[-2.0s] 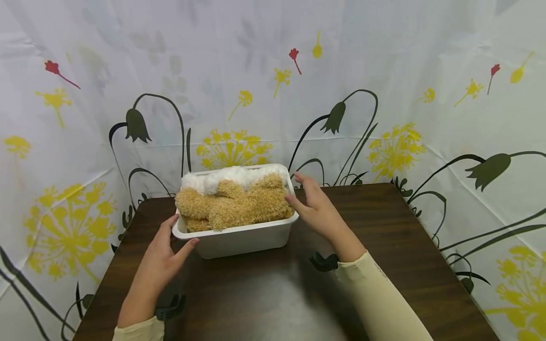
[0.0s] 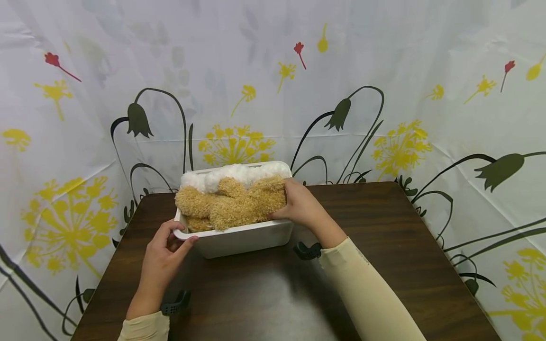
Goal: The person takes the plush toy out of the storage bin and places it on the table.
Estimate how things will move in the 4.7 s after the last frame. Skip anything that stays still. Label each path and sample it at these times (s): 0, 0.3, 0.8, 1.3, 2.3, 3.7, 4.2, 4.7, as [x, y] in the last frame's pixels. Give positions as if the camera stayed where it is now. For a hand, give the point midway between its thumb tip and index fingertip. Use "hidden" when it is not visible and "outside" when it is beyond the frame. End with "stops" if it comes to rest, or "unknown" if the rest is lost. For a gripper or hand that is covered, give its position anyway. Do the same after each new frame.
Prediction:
tan teddy bear: [234, 204] [233, 201] [230, 199] [230, 199] [255, 198] [315, 178] [339, 175] [352, 170]
right hand: [262, 205] [262, 192] [259, 188] [252, 179] [270, 163] [324, 149] [344, 156] [345, 154]

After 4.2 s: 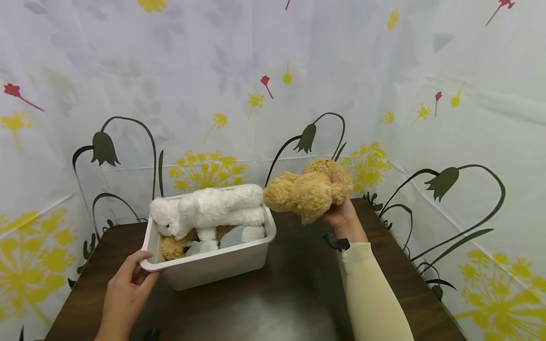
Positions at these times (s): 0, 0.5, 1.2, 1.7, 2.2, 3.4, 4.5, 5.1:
tan teddy bear: [309, 192] [321, 186] [323, 180] [321, 182] [322, 186] [318, 197] stops
right hand: [313, 174] [315, 172] [316, 167] [320, 170] [319, 173] [314, 180] [264, 171] [210, 198]

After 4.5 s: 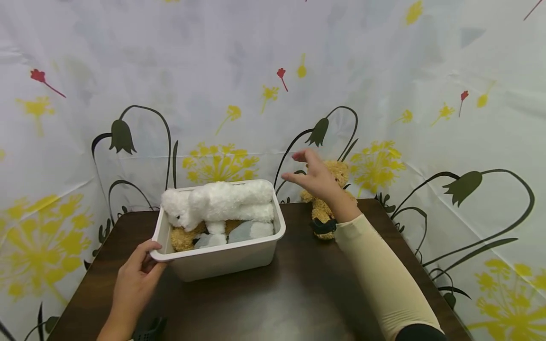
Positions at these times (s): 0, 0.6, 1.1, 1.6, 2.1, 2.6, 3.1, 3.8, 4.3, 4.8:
white teddy bear: [218, 202] [215, 205] [214, 205] [213, 205] [212, 204] [212, 192] [221, 167] [279, 126] [295, 153] [291, 176]
white plastic storage bin: [221, 241] [221, 242] [220, 242] [219, 242] [219, 243] [219, 242] [219, 243] [213, 246] [205, 250] [198, 252]
left hand: [157, 251] [155, 254] [155, 253] [154, 254] [155, 255] [155, 254] [155, 253] [145, 257] [137, 262] [129, 266]
right hand: [277, 166] [222, 191] [210, 197] [209, 202] [210, 201] [211, 186] [223, 164] [276, 132] [291, 154] [286, 174]

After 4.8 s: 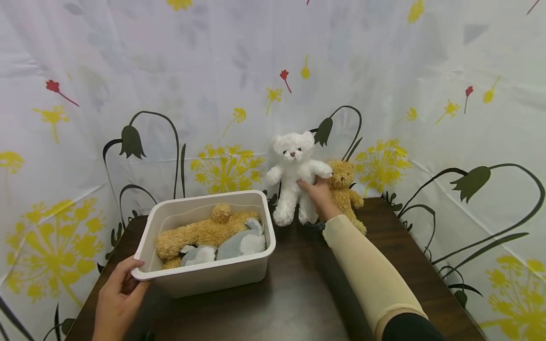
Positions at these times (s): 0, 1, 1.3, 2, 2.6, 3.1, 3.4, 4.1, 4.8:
white teddy bear: [296, 176] [286, 187] [285, 189] [283, 190] [284, 192] [283, 195] [284, 196] stops
right hand: [292, 174] [285, 185] [284, 187] [282, 190] [282, 193] [283, 196] [283, 197] [281, 198] [268, 187]

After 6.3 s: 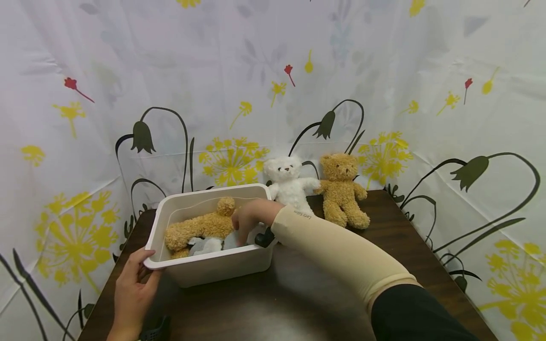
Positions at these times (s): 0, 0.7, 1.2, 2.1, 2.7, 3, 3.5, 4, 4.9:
grey and white plush husky: [224, 243] [225, 244] [225, 243] [225, 244] [223, 239] [221, 230] [223, 217] [218, 213] [209, 210]
right hand: [227, 236] [238, 240] [238, 231] [238, 230] [235, 223] [231, 214] [235, 205] [234, 206] [225, 204]

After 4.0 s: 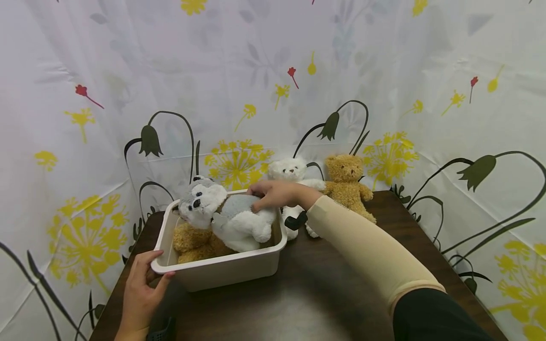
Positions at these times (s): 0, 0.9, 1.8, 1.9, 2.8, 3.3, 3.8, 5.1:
grey and white plush husky: [224, 214] [215, 212] [251, 181] [257, 176] [382, 145] [405, 168] [401, 182] [393, 191]
right hand: [240, 207] [231, 205] [263, 182] [269, 180] [370, 161] [395, 180] [394, 194] [390, 202]

